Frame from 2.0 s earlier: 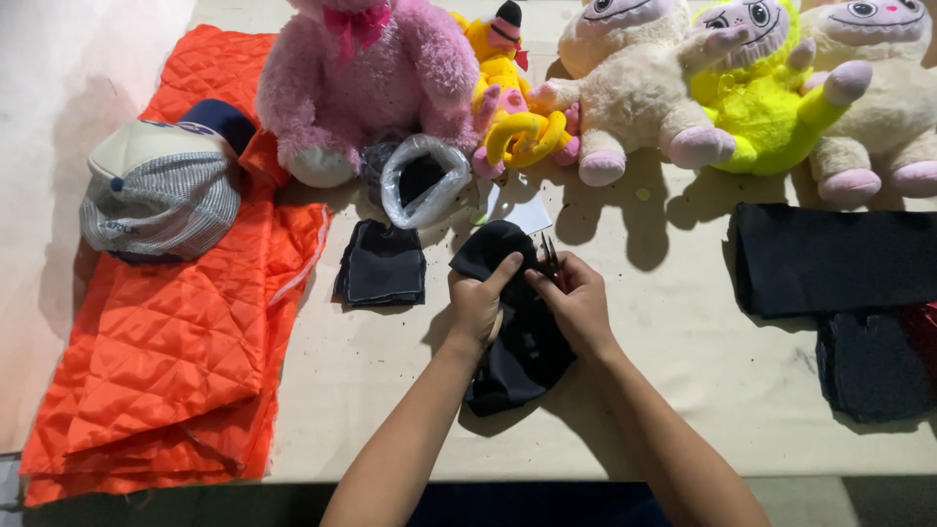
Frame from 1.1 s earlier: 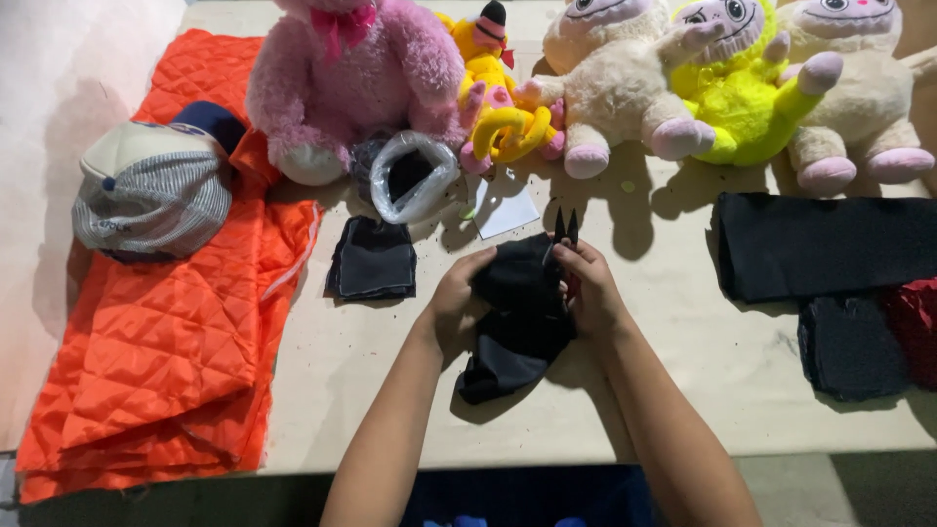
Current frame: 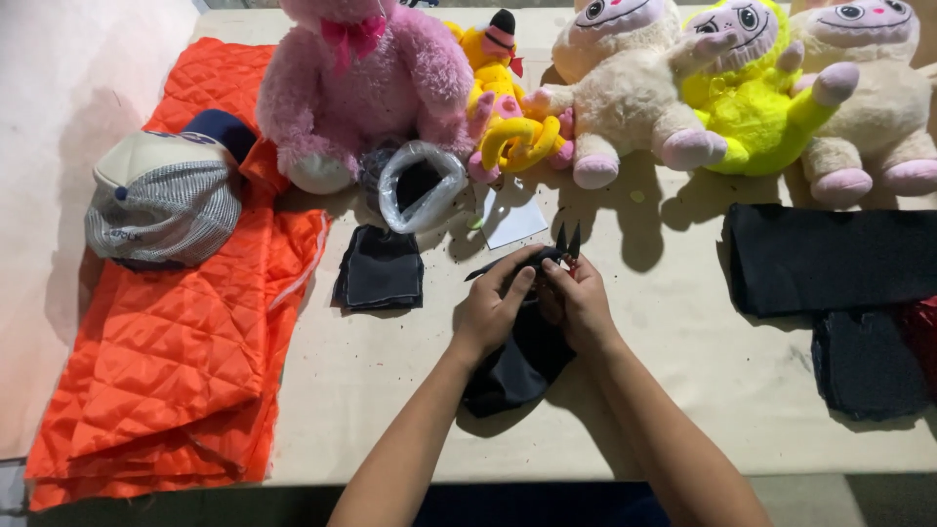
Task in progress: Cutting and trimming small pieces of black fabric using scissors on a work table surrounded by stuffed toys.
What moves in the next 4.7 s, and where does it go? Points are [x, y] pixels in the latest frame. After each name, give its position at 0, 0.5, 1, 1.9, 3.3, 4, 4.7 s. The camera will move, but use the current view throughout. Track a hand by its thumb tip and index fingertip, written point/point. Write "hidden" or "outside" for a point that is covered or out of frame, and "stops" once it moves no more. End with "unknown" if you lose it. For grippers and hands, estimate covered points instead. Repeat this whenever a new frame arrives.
red-handled thread snips: [568, 252] [569, 255] [531, 278] stops
small black fabric piece: [527, 263] [524, 268] [487, 243] [498, 244] stops
left hand: [532, 266]/[542, 242] [522, 266]/[520, 247] [495, 254]/[475, 220] [514, 265]/[488, 217] [522, 271]/[492, 210] [525, 274]/[493, 210] [529, 276]/[493, 209]
right hand: [549, 261]/[549, 260] [542, 262]/[545, 259] [538, 267]/[513, 276] [530, 269]/[524, 272] stops

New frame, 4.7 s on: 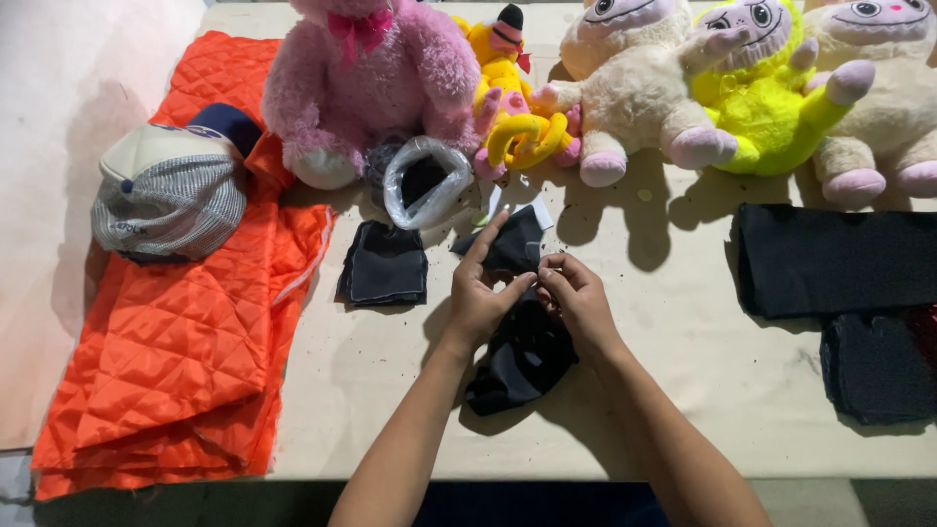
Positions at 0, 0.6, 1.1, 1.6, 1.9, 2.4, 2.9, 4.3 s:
red-handled thread snips: [540, 272] [543, 267] [540, 266] [544, 265] [550, 264] [549, 265] [556, 253] [572, 263]
small black fabric piece: [511, 243] [515, 245] [515, 244] [519, 242] [522, 245] [524, 242] [511, 237] [536, 263]
left hand: [535, 274]/[500, 206] [537, 277]/[505, 208] [536, 278]/[501, 205] [539, 275]/[498, 202] [540, 278]/[504, 206] [543, 276]/[502, 205] [507, 285]/[497, 211] [532, 278]/[535, 256]
right hand: [543, 268]/[537, 269] [543, 267]/[538, 269] [546, 267]/[540, 270] [550, 263]/[545, 265] [550, 264]/[543, 264] [555, 262]/[547, 262] [563, 257]/[548, 253] [543, 262]/[551, 261]

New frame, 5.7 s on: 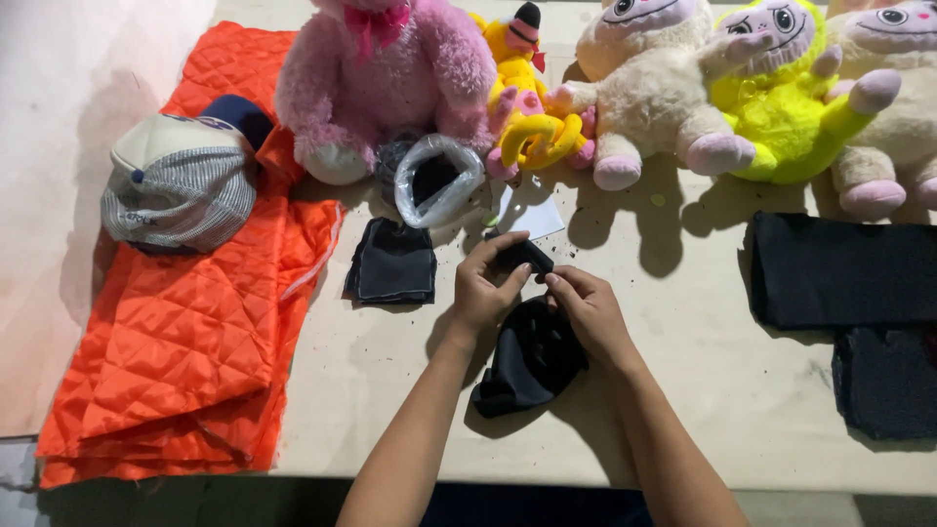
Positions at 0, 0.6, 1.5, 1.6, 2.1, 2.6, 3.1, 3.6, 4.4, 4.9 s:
red-handled thread snips: [545, 278] [538, 269] [540, 275] [540, 275] [543, 277] [543, 278] hidden hidden [587, 268] [585, 265]
small black fabric piece: [523, 258] [518, 251] [521, 253] [521, 253] [526, 253] [525, 253] [535, 259] [535, 267] [554, 262] [554, 263]
left hand: [529, 266]/[523, 231] [530, 267]/[506, 212] [532, 274]/[503, 206] [532, 275]/[504, 205] [539, 280]/[512, 209] [539, 279]/[511, 207] [547, 292]/[525, 216] [545, 306]/[532, 225] [539, 293]/[535, 239] [475, 210]/[503, 163]
right hand: [551, 275]/[536, 273] [554, 273]/[535, 275] [552, 278]/[537, 279] [553, 278]/[538, 279] [551, 276]/[537, 279] [552, 277]/[539, 281] [553, 281]/[544, 293] [550, 285]/[538, 293] [577, 266]/[576, 256] [572, 263]/[570, 261]

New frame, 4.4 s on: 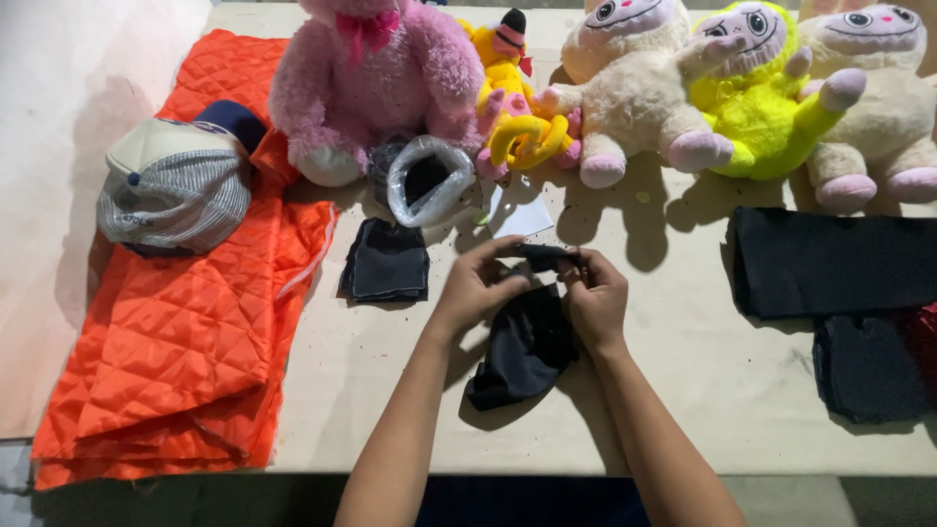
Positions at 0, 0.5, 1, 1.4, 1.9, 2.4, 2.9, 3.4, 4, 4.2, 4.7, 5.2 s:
small black fabric piece: [543, 258] [544, 260] [539, 263] [532, 268] [531, 287] [538, 289] [514, 260] [462, 276] [386, 257] [390, 257] [391, 256] [402, 260]
left hand: [529, 287]/[524, 235] [465, 209]/[492, 162] [508, 250]/[513, 244] [503, 248]/[509, 254] [512, 251]/[517, 272] [541, 300]/[545, 268] [530, 266]/[529, 256] [459, 258]/[474, 245] [367, 232]/[365, 227] [372, 240]/[366, 228] [381, 246]/[357, 224] [399, 235]/[392, 227]
right hand: [566, 262]/[564, 253] [561, 259]/[558, 257] [561, 257]/[564, 276] [564, 267]/[562, 270] [572, 281]/[563, 262] [570, 280]/[563, 263] [553, 275]/[552, 266] [563, 258]/[559, 254] [556, 263]/[552, 258] [555, 266]/[549, 260] [549, 270]/[545, 265] [547, 270]/[543, 264]

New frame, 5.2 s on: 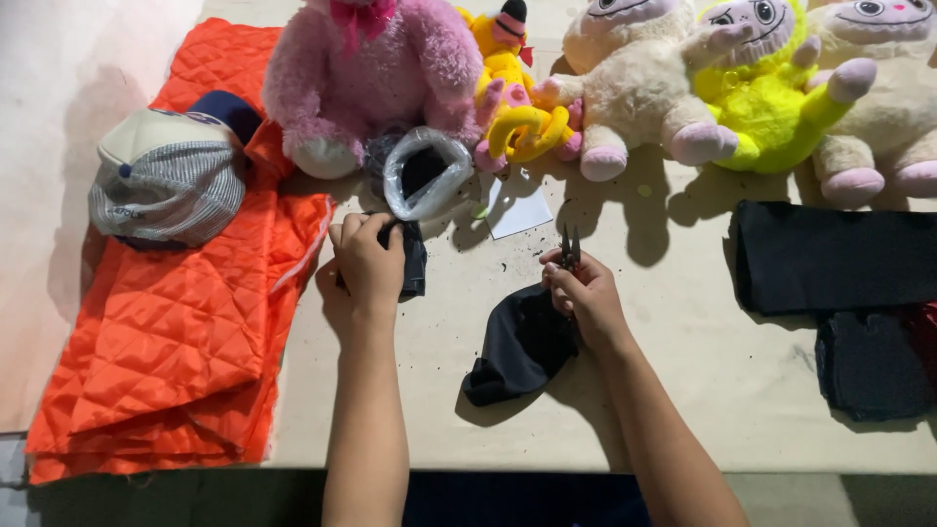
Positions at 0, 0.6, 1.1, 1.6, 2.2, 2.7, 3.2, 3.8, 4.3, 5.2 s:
red-handled thread snips: [570, 253] [572, 251] [555, 270] [615, 242] [655, 247] [662, 261] [620, 267] [620, 288] [625, 275] [652, 235]
large black fabric piece: [521, 344] [523, 340] [519, 339] [527, 308] [556, 298] [563, 312] [506, 312] [484, 308] [476, 307] [494, 318]
left hand: [398, 230]/[390, 222] [419, 245]/[392, 214] [475, 231]/[477, 222] [512, 280]/[517, 275] [529, 297]/[537, 290] [522, 302]/[514, 296] [420, 329]/[397, 312] [585, 344]/[566, 268] [589, 345]/[565, 268] [512, 209]/[485, 207]
right hand: [548, 265]/[544, 259] [551, 263]/[546, 259] [545, 280]/[541, 271] [581, 254]/[579, 246] [610, 236]/[606, 236] [630, 248]/[616, 236] [599, 245]/[575, 239] [593, 324]/[594, 307] [621, 287]/[621, 280] [624, 245]/[628, 235]

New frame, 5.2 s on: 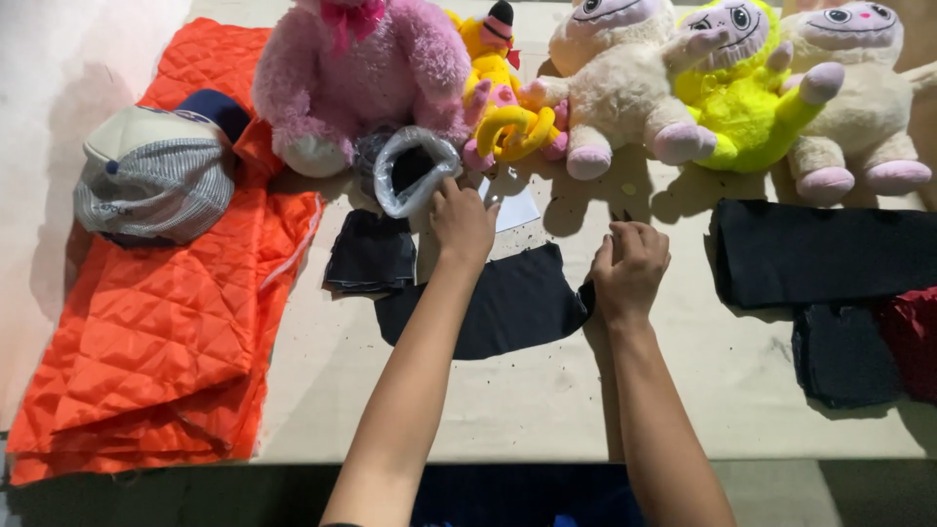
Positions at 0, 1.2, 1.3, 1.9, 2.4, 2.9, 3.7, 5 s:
red-handled thread snips: [627, 222] [634, 240] [634, 240] [634, 240] [634, 240] [634, 240] [634, 240] hidden
white paper pattern: [512, 205] [500, 210] [500, 210] [521, 287] [533, 290] [544, 290] stops
yellow-green tailor's chalk: hidden [472, 223] [472, 220] [521, 242] [563, 227] [581, 212] [600, 204] [610, 227]
left hand: [498, 207]/[471, 205] [470, 228]/[465, 224] [475, 223]/[469, 219] [522, 241]/[520, 240] [540, 268]/[533, 258] [548, 295]/[536, 277] [553, 292]/[548, 270] [567, 313]/[546, 277]
right hand: [607, 241]/[611, 231] [496, 221]/[532, 199] [499, 216]/[530, 196] [551, 258]/[554, 251] [563, 231]/[564, 224] [583, 218]/[583, 212] [606, 206]/[602, 204] [616, 234]/[619, 229]

